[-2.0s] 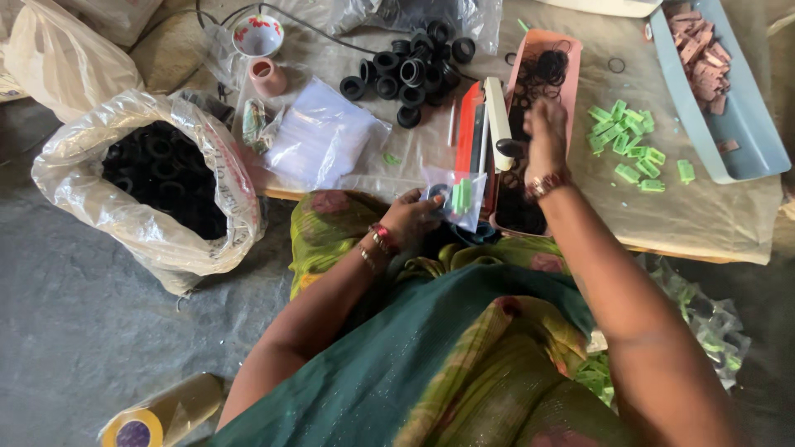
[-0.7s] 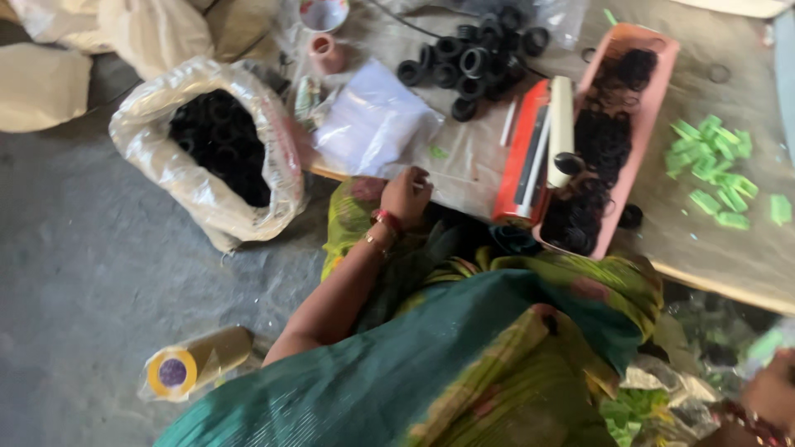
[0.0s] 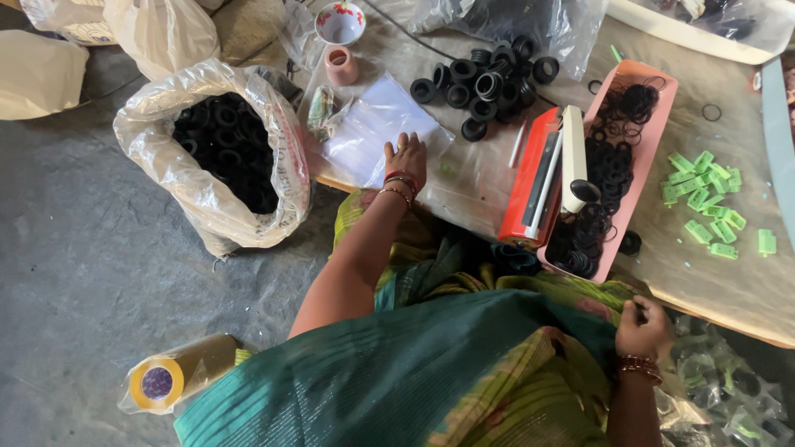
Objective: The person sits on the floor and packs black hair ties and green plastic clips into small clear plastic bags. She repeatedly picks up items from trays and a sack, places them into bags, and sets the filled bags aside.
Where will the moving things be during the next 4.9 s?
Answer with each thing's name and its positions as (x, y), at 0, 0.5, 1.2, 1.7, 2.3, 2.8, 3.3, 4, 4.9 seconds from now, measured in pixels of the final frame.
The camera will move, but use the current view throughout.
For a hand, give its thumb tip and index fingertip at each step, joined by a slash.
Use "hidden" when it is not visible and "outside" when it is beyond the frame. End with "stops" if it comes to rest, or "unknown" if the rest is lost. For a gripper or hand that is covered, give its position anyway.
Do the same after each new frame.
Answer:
small clear plastic bag: hidden (420, 167) (469, 254) (451, 250) (438, 240) (453, 237) (481, 241) (513, 246) (458, 205)
small clear plastic bag: hidden hidden (500, 223) (483, 205) (430, 145) hidden hidden hidden hidden
left hand: (416, 160)/(421, 148) (432, 190)/(439, 187) (449, 213)/(437, 218) (417, 212)/(425, 218) (426, 220)/(434, 222) (435, 209)/(450, 213) (430, 207)/(437, 213) (505, 277)/(498, 241) (464, 245)/(466, 239)
right hand: (629, 298)/(638, 297) (618, 292)/(626, 289) (521, 243)/(518, 237) (512, 224)/(509, 223) (451, 147)/(453, 150) (496, 227)/(472, 224) (532, 248)/(535, 244) (506, 255)/(505, 256) (468, 251)/(483, 234)

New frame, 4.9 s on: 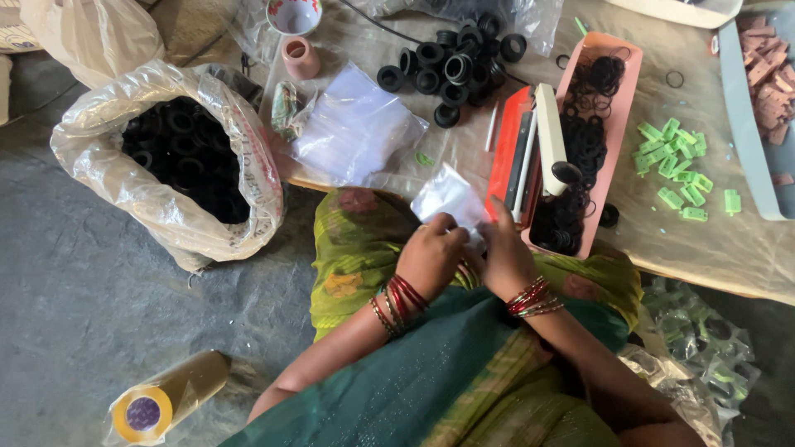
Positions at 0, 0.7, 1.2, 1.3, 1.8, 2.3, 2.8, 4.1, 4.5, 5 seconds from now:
small clear plastic bag: (450, 205) (397, 215) (419, 205) (429, 213) (457, 223) (446, 215) (454, 215) (470, 209) (463, 200) (462, 204)
thick black rubber ring: (446, 114) (445, 122) (472, 210) (476, 220) (468, 248) (479, 238) hidden (464, 205) (470, 199) (468, 198)
left hand: (461, 246)/(463, 240) (387, 234)/(397, 216) (416, 232)/(419, 218) (427, 238)/(430, 223) (445, 250)/(458, 232) (468, 254)/(479, 223) (467, 254)/(477, 221) (451, 226)/(467, 195) (449, 217)/(462, 199) (455, 218)/(458, 198)
right hand: (464, 250)/(478, 231) (449, 151)/(444, 144) (491, 213)/(490, 199) (505, 228)/(505, 208) (486, 252)/(483, 236) (491, 245)/(495, 237) (474, 242)/(481, 236) (553, 234)/(558, 227) (545, 231)/(549, 227) (585, 183)/(585, 183)

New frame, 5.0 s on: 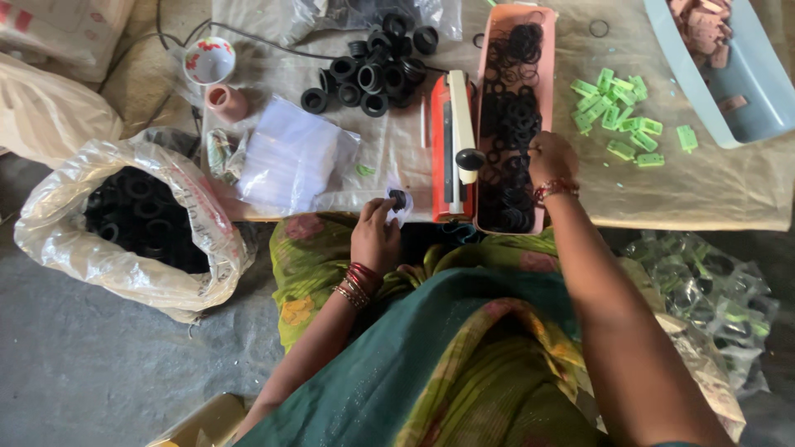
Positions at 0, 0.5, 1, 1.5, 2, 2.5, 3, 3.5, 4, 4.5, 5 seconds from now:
small clear plastic bag: (397, 205) (393, 202) (393, 206) (400, 216) (399, 216) (399, 216) (398, 218) (402, 214) (417, 225) (420, 222) (424, 227)
thick black rubber ring: (396, 200) (391, 198) (394, 201) (401, 214) (401, 215) (399, 215) (395, 214) (398, 211) hidden hidden hidden
bunch of thin black rings: hidden hidden (587, 184) (580, 184) (574, 184) (569, 184) (580, 204) (594, 227) (460, 243) (429, 233) hidden
left hand: (395, 220)/(393, 201) (390, 222)/(388, 201) (390, 221)/(388, 201) (389, 222)/(392, 206) (389, 223)/(393, 209) (387, 220)/(391, 207) (386, 223)/(389, 208) (393, 220)/(395, 204) (401, 230)/(411, 206) (411, 238)/(418, 212) (412, 238)/(422, 212)
right hand: (533, 147)/(533, 148) (526, 127)/(528, 126) (597, 165)/(595, 169) (552, 180)/(560, 177) (557, 177)/(562, 177) (567, 175)/(570, 168) (568, 170)/(571, 168) (605, 214)/(604, 215) (469, 223)/(454, 227) (439, 210)/(432, 212) (463, 213)/(437, 210)

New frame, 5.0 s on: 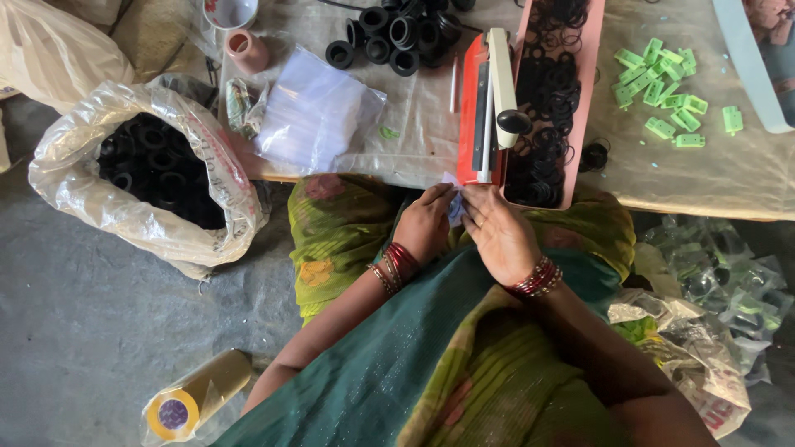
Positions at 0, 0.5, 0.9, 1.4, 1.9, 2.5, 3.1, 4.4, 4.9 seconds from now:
small clear plastic bag: (455, 204) (448, 209) (442, 211) (449, 212) (445, 212) (445, 213) (446, 215) (444, 185) (469, 197)
green plastic clip: (689, 140) (689, 140) (676, 146) (679, 153) (683, 160) hidden hidden hidden (471, 193)
green plastic clip: (686, 120) (686, 120) (686, 120) (681, 126) (663, 147) (662, 146) (663, 145) hidden hidden
left hand: (441, 215)/(454, 188) (429, 211)/(439, 190) (423, 211)/(434, 191) (431, 213)/(441, 193) (427, 215)/(437, 194) (427, 218)/(437, 196) (429, 218)/(440, 196) (458, 206)/(462, 181) (462, 212)/(468, 190)
right hand: (500, 192)/(470, 186) (643, 152)/(661, 143) (672, 158)/(677, 138) (676, 133)/(687, 118) (672, 168)/(685, 158) (675, 145)/(677, 142) (660, 148)/(675, 139) (477, 203)/(470, 192) (488, 212)/(483, 210)

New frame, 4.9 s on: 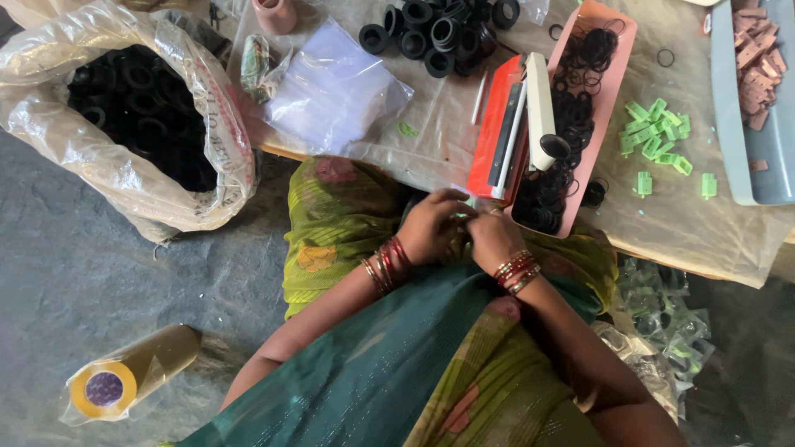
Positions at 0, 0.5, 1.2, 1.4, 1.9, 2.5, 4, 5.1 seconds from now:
left hand: (457, 225)/(469, 205) (444, 211)/(465, 208) (454, 216)/(462, 199) (454, 215)/(461, 200) (451, 214)/(460, 200) (453, 215)/(463, 201) (455, 220)/(465, 201) (461, 228)/(468, 209)
right hand: (476, 230)/(471, 226) (503, 239)/(483, 229) (469, 256)/(481, 223) (470, 254)/(480, 223) (470, 259)/(477, 218) (477, 261)/(478, 227) (474, 250)/(480, 219) (470, 258)/(478, 225)

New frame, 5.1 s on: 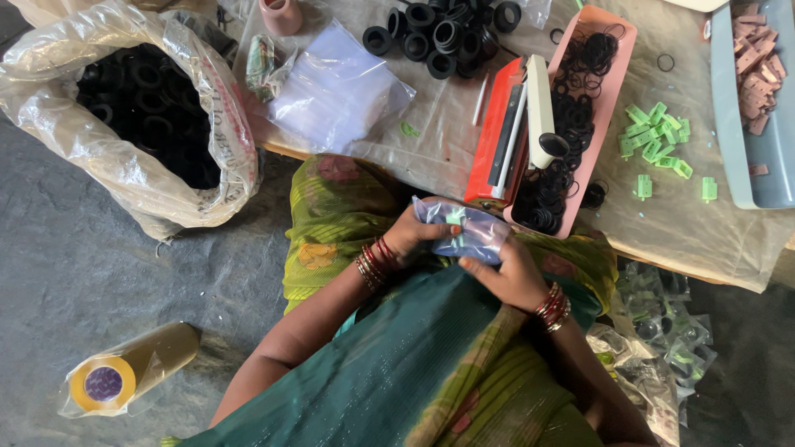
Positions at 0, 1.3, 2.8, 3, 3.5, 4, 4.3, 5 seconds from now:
small clear plastic bag: (461, 230) (460, 217) (483, 151) (478, 148) (475, 151) (472, 152) (473, 149) (470, 184)
thick black rubber ring: (439, 228) (442, 218) (466, 146) (465, 147) (465, 153) (464, 156) (463, 151) (456, 183)
green plastic clip: (456, 222) (458, 217) (486, 151) (486, 150) (486, 156) (484, 155) (485, 151) (479, 187)
red heat sealer with cream lever: (519, 124) (519, 124) (507, 127) (497, 128) (497, 128) (499, 124) (499, 124) (518, 131)
left hand: (456, 231)/(463, 212) (452, 213)/(461, 202) (476, 151)/(464, 138) (475, 151)/(461, 137) (471, 148)/(464, 141) (460, 148)/(458, 149) (461, 148)/(459, 145) (446, 186)/(449, 180)
right hand: (465, 261)/(472, 228) (496, 226)/(488, 203) (546, 77)/(549, 76) (516, 126)/(540, 103) (504, 148)/(523, 126) (505, 148)/(522, 126) (504, 142)/(523, 122) (572, 107)/(559, 103)

